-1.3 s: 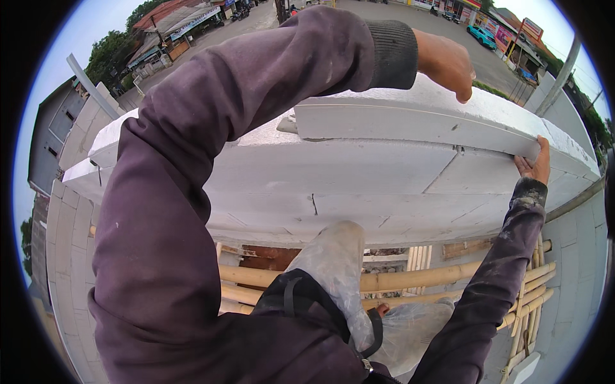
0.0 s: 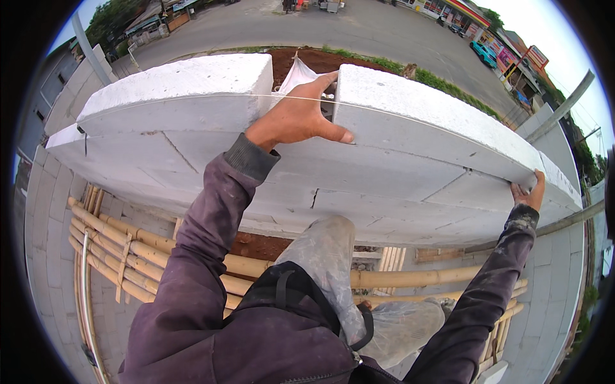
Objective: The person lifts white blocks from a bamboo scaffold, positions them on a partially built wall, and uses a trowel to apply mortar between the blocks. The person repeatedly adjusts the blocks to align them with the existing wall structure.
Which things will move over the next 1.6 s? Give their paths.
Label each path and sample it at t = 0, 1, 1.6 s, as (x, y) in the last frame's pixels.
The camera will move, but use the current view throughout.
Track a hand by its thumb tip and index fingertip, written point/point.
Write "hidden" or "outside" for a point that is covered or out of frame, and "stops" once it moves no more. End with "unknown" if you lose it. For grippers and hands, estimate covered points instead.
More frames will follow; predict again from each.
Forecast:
left hand: (351, 143)/(334, 75) (333, 144)/(334, 74) (327, 143)/(334, 81)
right hand: (538, 168)/(533, 173) (532, 180)/(524, 182) (531, 176)/(522, 181)

